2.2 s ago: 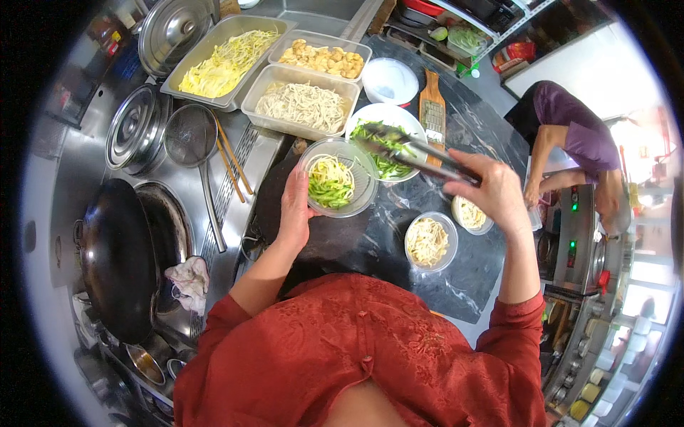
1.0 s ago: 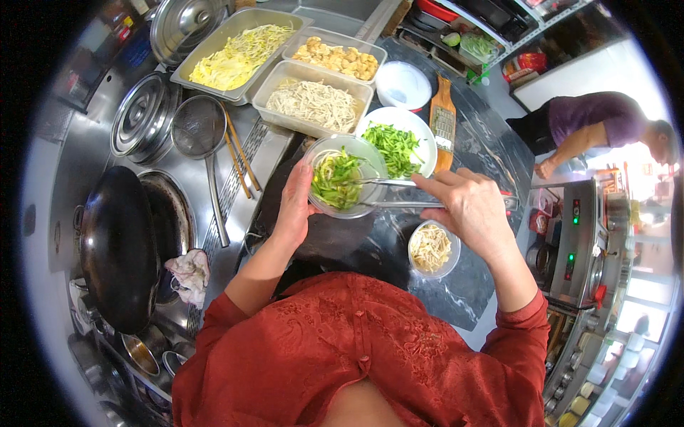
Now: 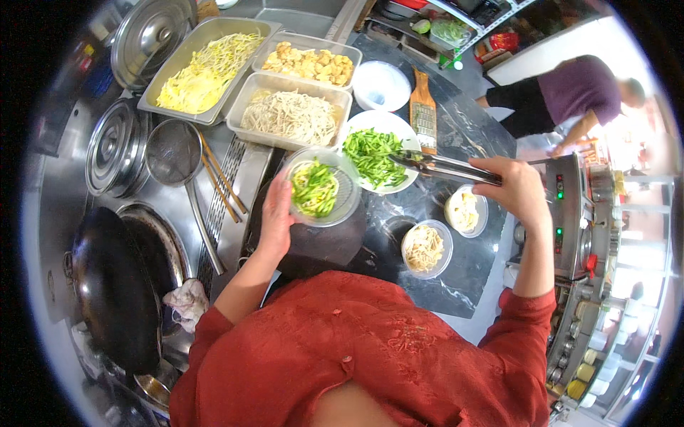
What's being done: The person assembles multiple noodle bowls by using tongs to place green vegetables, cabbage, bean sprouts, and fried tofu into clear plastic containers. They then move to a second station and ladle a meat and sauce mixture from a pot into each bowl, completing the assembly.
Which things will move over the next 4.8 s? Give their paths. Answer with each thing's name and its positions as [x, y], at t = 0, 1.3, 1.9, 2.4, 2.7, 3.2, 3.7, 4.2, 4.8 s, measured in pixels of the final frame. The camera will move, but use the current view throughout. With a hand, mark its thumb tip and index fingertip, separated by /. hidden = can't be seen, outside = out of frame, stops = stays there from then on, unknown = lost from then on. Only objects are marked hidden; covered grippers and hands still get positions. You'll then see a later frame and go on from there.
metal tongs: [449, 169] [209, 56] [231, 44] outside [201, 1] [198, 57] [219, 45] [200, 70] [196, 38]
round clear plastic container: [320, 187] [159, 178] [147, 157] [149, 107] [161, 90] [170, 96] [128, 143] [130, 156] [162, 119]
clump of yellow cabbage: hidden hidden [207, 93] [160, 18] [136, 56] [166, 99] [131, 145] [133, 157] [165, 123]
left hand: [285, 180]/[291, 167] [136, 211]/[139, 191] [125, 190]/[130, 172] [126, 129]/[128, 126] [129, 116]/[143, 106] [139, 118]/[147, 111] [106, 173]/[111, 162] [109, 188]/[115, 175] [132, 148]/[142, 133]
right hand: [475, 193]/[474, 163] [227, 52]/[221, 43] [247, 36]/[237, 32] outside [226, 1]/outside [220, 56]/[211, 41] [236, 50]/[231, 31] [211, 73]/[208, 63] [224, 36]/[226, 17]

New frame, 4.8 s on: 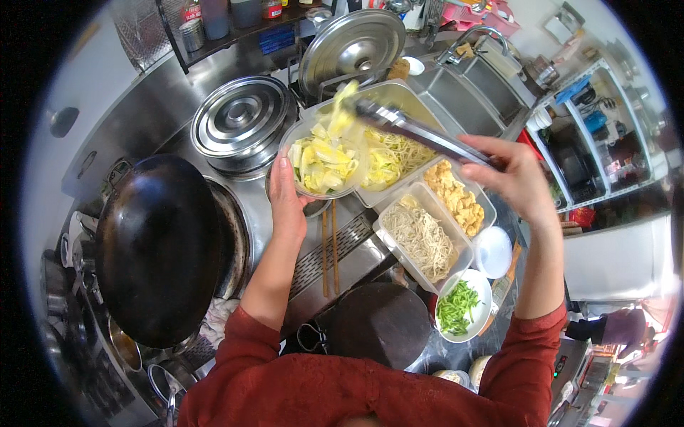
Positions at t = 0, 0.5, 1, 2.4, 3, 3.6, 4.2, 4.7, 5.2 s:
metal tongs: [427, 136] [418, 178] [452, 252] [523, 257] [496, 217] [514, 250] [503, 271] [520, 264] [482, 287]
round clear plastic container: [324, 157] [347, 182] [385, 245] [445, 223] [391, 217] [430, 233] [427, 234] [403, 235] [416, 252]
clump of yellow cabbage: [324, 163] [345, 188] [382, 252] hidden hidden hidden hidden hidden hidden
left hand: [280, 159]/[291, 146] [302, 173]/[317, 160] [347, 220]/[362, 211] [425, 206]/[422, 197] [359, 204]/[369, 191] [404, 217]/[406, 205] [400, 219]/[404, 207] [373, 217]/[382, 205] [382, 233]/[390, 220]
right hand: [459, 170]/[460, 140] [444, 207]/[444, 170] [471, 280]/[479, 247] [526, 286]/[543, 258] [498, 235]/[507, 217] [523, 277]/[531, 254] [515, 301]/[529, 269] [530, 296]/[545, 267] [497, 314]/[506, 285]

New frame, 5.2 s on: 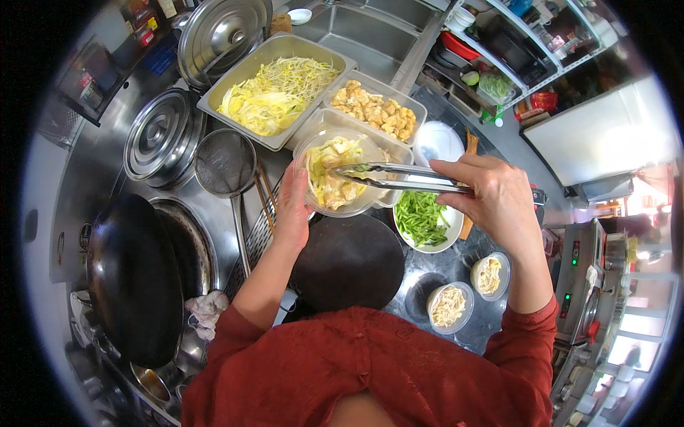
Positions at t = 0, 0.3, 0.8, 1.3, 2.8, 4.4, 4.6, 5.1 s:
metal tongs: [411, 177] [418, 163] [403, 168] [401, 151] [387, 171] [438, 172] [415, 182] [460, 159]
round clear plastic container: [342, 173] [341, 180] [277, 190] [270, 191] [315, 178] [288, 175] [291, 174] [300, 165]
left hand: [296, 168]/[306, 154] [296, 173]/[305, 156] [236, 194]/[247, 177] [229, 198]/[239, 179] [272, 177]/[278, 160] [248, 180]/[257, 163] [250, 178]/[260, 161] [261, 170]/[269, 154]
right hand: [446, 201]/[439, 165] [449, 191]/[446, 154] [416, 193]/[419, 154] [429, 173]/[428, 150] [418, 193]/[409, 157] [451, 193]/[452, 165] [426, 199]/[425, 176] [488, 193]/[491, 163]

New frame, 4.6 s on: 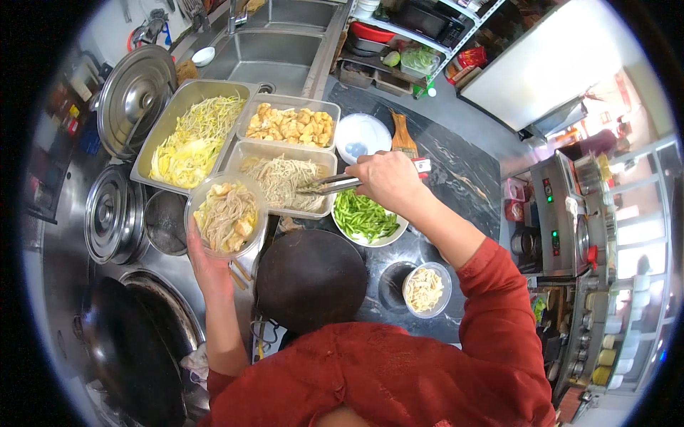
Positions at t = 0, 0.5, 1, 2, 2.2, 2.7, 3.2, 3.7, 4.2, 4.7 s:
metal tongs: [344, 183] [372, 146] [349, 160] [307, 189] [311, 199] [342, 204] [449, 235] [516, 264] [526, 285] [510, 277]
round clear plastic container: [227, 215] [231, 205] [248, 192] [253, 198] [260, 202] [289, 224] [358, 226] [468, 246] [462, 302] [462, 302]
round clear plastic container: [362, 139] [362, 139] [362, 139] [362, 139] [362, 139] [362, 139] [362, 139] [362, 139] [362, 139] [347, 138]
left hand: [190, 231]/[196, 212] [197, 221]/[202, 202] [206, 208]/[215, 191] [213, 207]/[224, 190] [219, 209]/[230, 193] [242, 219]/[253, 200] [314, 220]/[319, 203] [442, 231]/[443, 222] [479, 272]/[485, 264] [336, 121]/[332, 115]
right hand: [361, 195]/[353, 173] [413, 168]/[406, 138] [396, 183]/[380, 135] [340, 198]/[314, 168] [342, 203]/[320, 171] [376, 214]/[353, 182] [473, 262]/[474, 222] [511, 293]/[520, 280] [516, 310]/[524, 299] [504, 304]/[511, 293]

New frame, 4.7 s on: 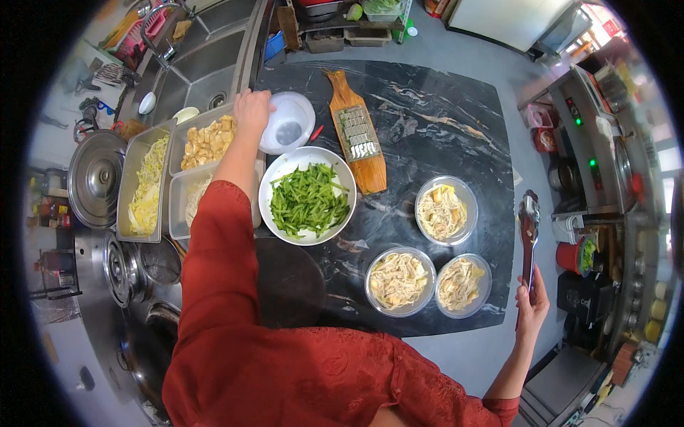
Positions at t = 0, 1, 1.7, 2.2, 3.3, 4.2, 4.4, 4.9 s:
metal tongs: [529, 243] [161, 133] [136, 105] [135, 155] [126, 122] [156, 180] [203, 224] [360, 187]
round clear plastic container: [284, 122] [108, 268] [117, 210] [143, 182] [128, 197] [161, 196] [199, 219] [237, 273]
left hand: [270, 108]/[265, 104] [115, 285]/[110, 276] [107, 224]/[114, 217] [126, 195]/[139, 187] [117, 206]/[123, 200] [135, 206]/[157, 184] [162, 220]/[188, 195] [198, 281]/[213, 256]
right hand: [519, 285]/[533, 264] [178, 137]/[159, 118] [145, 109]/[148, 89] [145, 154]/[136, 134] [137, 124]/[138, 101] [171, 188]/[163, 160] [231, 234]/[209, 197] [382, 210]/[365, 161]

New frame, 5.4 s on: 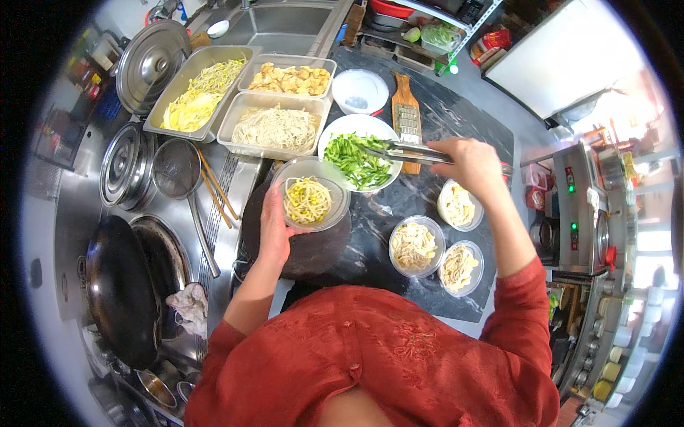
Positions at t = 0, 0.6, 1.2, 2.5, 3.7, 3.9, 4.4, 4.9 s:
metal tongs: [415, 153] [384, 173] [386, 136] [278, 109] [198, 6] [186, 38] [200, 39] [246, 56]
round clear plastic container: [311, 194] [325, 186] [265, 190] [244, 175] [163, 117] [174, 105] [158, 130] [156, 132]
clump of yellow cabbage: hidden hidden hidden hidden [156, 38] [147, 73] [159, 133] [157, 135]
left hand: [271, 188]/[285, 179] [279, 178]/[295, 164] [221, 191]/[240, 177] [201, 185]/[220, 170] [134, 136]/[153, 127] [140, 126]/[162, 116] [130, 154]/[148, 135] [128, 154]/[146, 138]
right hand: [435, 173]/[430, 146] [423, 194]/[412, 162] [411, 152]/[401, 121] [320, 107]/[298, 81] [224, 2]/outside [210, 29]/[210, 15] [217, 35]/[213, 20] [261, 57]/[262, 42]

